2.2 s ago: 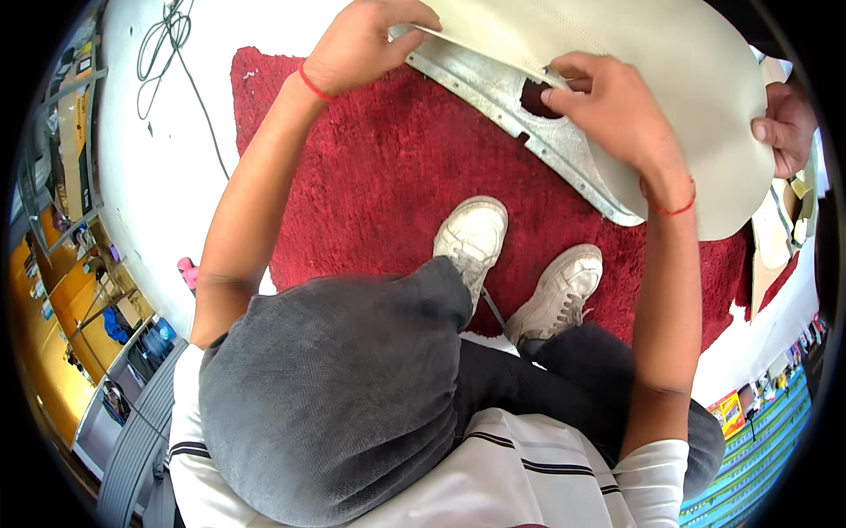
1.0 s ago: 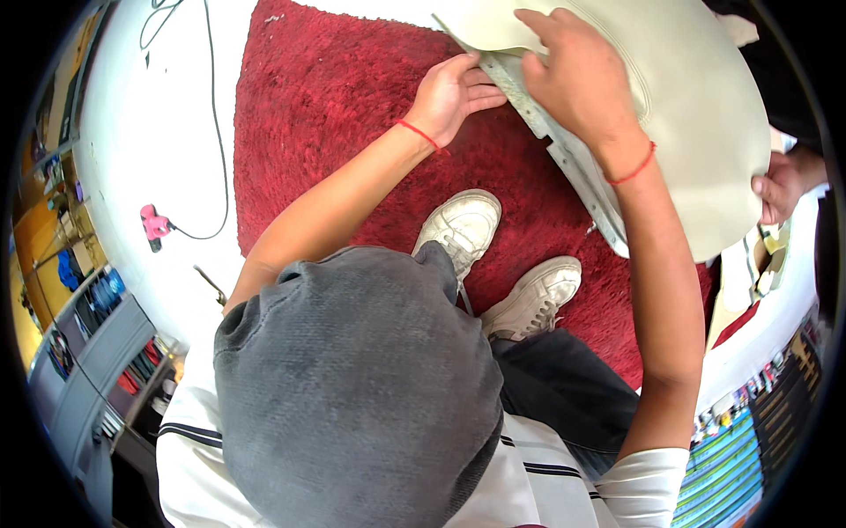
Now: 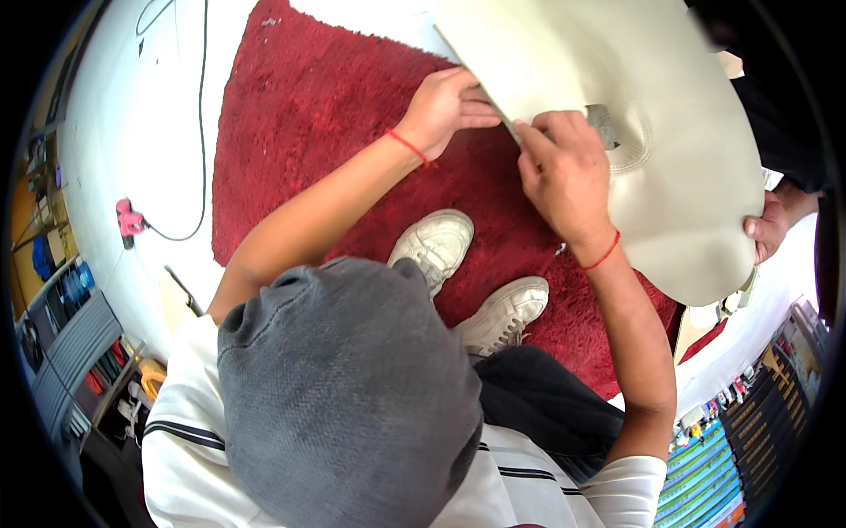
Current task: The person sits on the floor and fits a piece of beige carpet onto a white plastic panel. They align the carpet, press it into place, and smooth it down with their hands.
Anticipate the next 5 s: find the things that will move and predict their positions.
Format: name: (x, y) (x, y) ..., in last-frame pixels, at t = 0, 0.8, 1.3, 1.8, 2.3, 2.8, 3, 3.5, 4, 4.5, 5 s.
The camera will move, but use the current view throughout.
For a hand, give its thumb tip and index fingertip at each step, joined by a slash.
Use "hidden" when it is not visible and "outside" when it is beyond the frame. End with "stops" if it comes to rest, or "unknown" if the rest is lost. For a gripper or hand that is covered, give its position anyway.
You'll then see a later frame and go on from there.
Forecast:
beige leather-like carpet sheet: (601, 66) (584, 66) (600, 90) (600, 90) (600, 90) (589, 72) (580, 76) (614, 65) (621, 94) (636, 119) (627, 109)
left hand: (478, 70)/(503, 80) (459, 98)/(465, 115) (389, 210)/(411, 204) (375, 206)/(388, 280) (473, 5)/(462, 4) (443, 41)/(472, 4) (416, 46)/(468, 27) (494, 10)/(492, 6) (485, 6)/(490, 1) (492, 34)/(487, 12) (472, 26)/(480, 23)
right hand: (531, 147)/(523, 130) (543, 139)/(549, 137) (649, 312)/(642, 267) (730, 292)/(734, 240) (720, 238)/(724, 181) (580, 192)/(599, 117) (511, 124)/(532, 79) (559, 66)/(550, 81) (551, 88)/(551, 81) (548, 94)/(539, 89) (533, 93)/(531, 86)

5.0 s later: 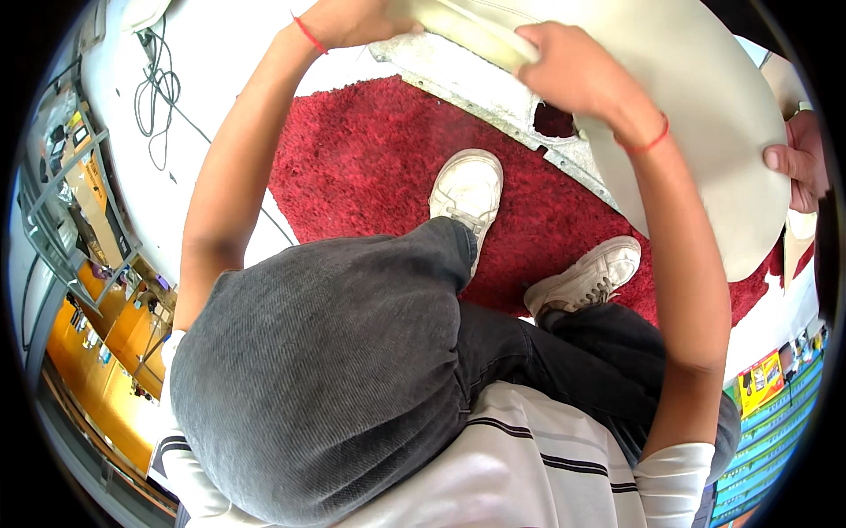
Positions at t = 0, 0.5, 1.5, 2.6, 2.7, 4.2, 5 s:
beige leather-like carpet sheet: (634, 33) (561, 51) (558, 34) (535, 33) (534, 33) (533, 33) (546, 55)
left hand: (413, 35)/(421, 21) (417, 89)/(462, 41) (515, 171)/(528, 85) (346, 75)/(396, 32) (345, 71)/(393, 31) (444, 123)/(448, 53) (459, 125)/(459, 46)
right hand: (520, 70)/(517, 56) (570, 154)/(569, 133) (568, 166)/(559, 145) (547, 157)/(533, 128) (546, 156)/(533, 127) (545, 163)/(520, 128) (536, 166)/(520, 134)

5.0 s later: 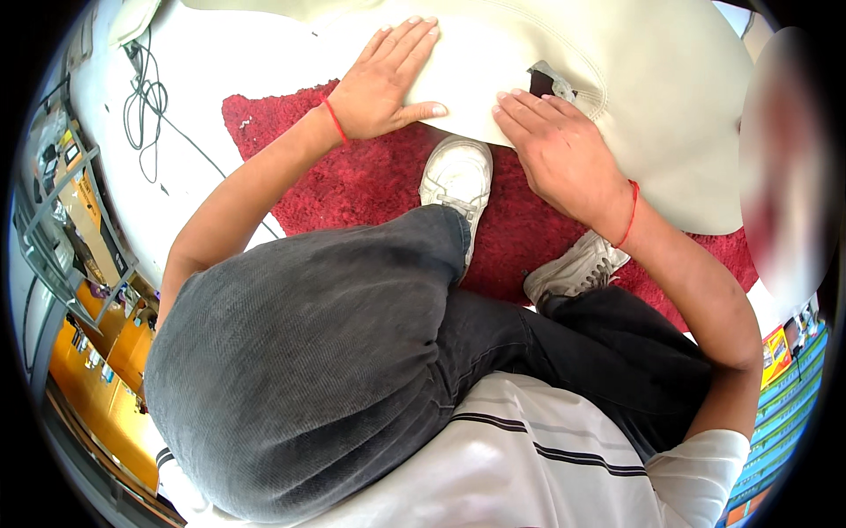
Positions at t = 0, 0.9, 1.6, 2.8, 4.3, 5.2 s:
beige leather-like carpet sheet: (529, 33) (536, 20) (524, 18) (519, 15) (524, 48) (507, 59)
left hand: (446, 108)/(442, 30) (482, 108)/(481, 17) (470, 120)/(490, 37) (398, 25)/(382, 4) (489, 119)/(521, 95) (473, 133)/(508, 128)
right hand: (526, 142)/(508, 112) (715, 170)/(714, 142) (688, 186)/(683, 162) (704, 225)/(690, 205) (711, 175)/(694, 147) (681, 179)/(670, 163)

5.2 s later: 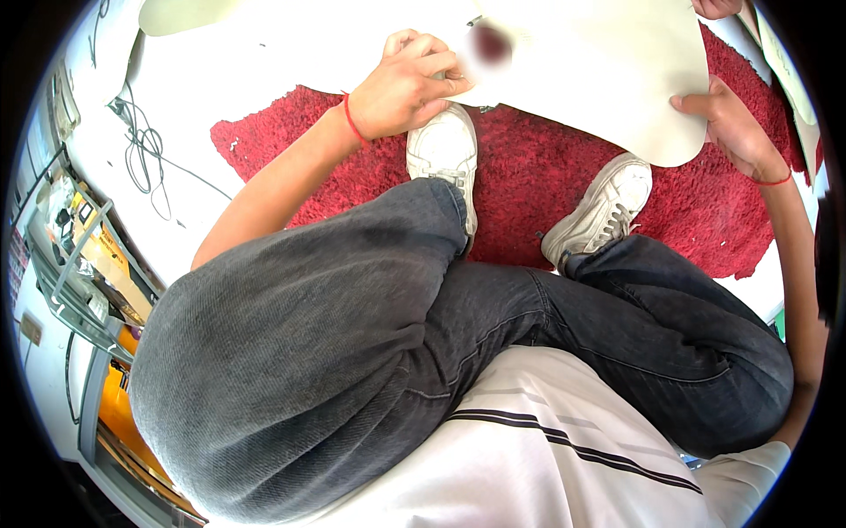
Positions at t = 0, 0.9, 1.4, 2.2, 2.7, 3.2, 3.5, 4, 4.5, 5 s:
beige leather-like carpet sheet: (449, 16) (448, 27) (451, 10) (452, 9) outside outside outside outside outside outside
left hand: (440, 99)/(473, 84) (452, 107)/(477, 85) (447, 82)/(425, 10) (454, 101)/(436, 19) (450, 73)/(458, 13) (457, 82)/(467, 32) (481, 68)/(490, 1) (463, 66)/(461, 9) (471, 61)/(463, 4) (474, 75)/(475, 20)
right hand: (676, 96)/(662, 83) (670, 102)/(654, 81) (666, 106)/(652, 86) (667, 111)/(652, 87) (610, 84)/(615, 77) (606, 130)/(572, 41) (619, 23)/(585, 11) (521, 30)/(540, 31) (541, 9)/(551, 7) (559, 21)/(563, 25)

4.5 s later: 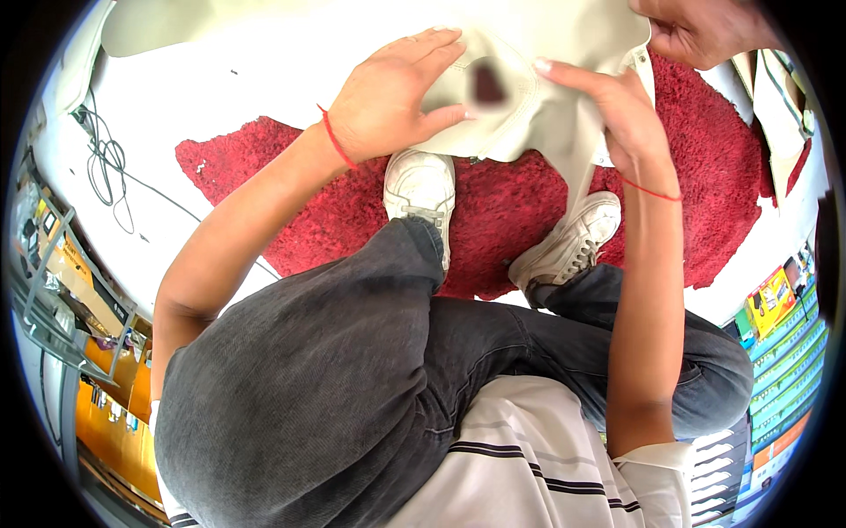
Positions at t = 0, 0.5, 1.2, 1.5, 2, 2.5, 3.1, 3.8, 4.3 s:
beige leather-like carpet sheet: (416, 18) (432, 31) (434, 24) (422, 26) (424, 27) (442, 24) (437, 26) (413, 7) outside
left hand: (462, 107)/(462, 44) (463, 121)/(472, 62) (455, 103)/(467, 71) (456, 103)/(472, 68) (452, 109)/(478, 72) (455, 116)/(488, 75) (446, 120)/(473, 82) (458, 114)/(477, 69) (456, 116)/(475, 75)
right hand: (548, 67)/(553, 55) (558, 72)/(558, 71) (562, 93)/(561, 85) (555, 78)/(552, 70) (556, 78)/(561, 76) (551, 82)/(543, 80) (559, 98)/(552, 81) (608, 87)/(607, 83) (550, 189)/(553, 136)

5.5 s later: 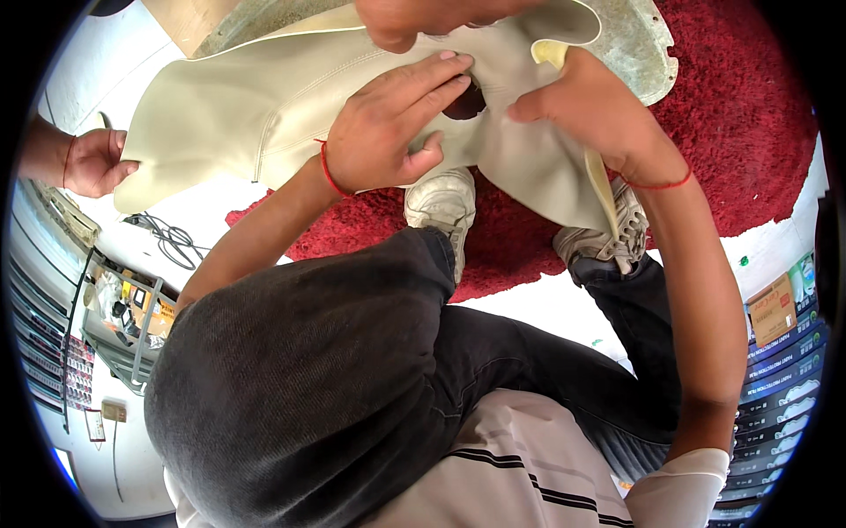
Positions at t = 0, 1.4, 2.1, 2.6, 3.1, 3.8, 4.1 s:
left hand: (430, 130)/(468, 83) (461, 132)/(465, 103) (452, 138)/(475, 95) (458, 134)/(488, 74) (453, 131)/(495, 61) (464, 136)/(484, 77) (468, 127)/(481, 80)
right hand: (526, 95)/(530, 94) (530, 74)/(522, 69) (503, 120)/(518, 101) (526, 67)/(534, 61) (518, 70)/(531, 65) (513, 73)/(509, 70) (514, 76)/(515, 69)

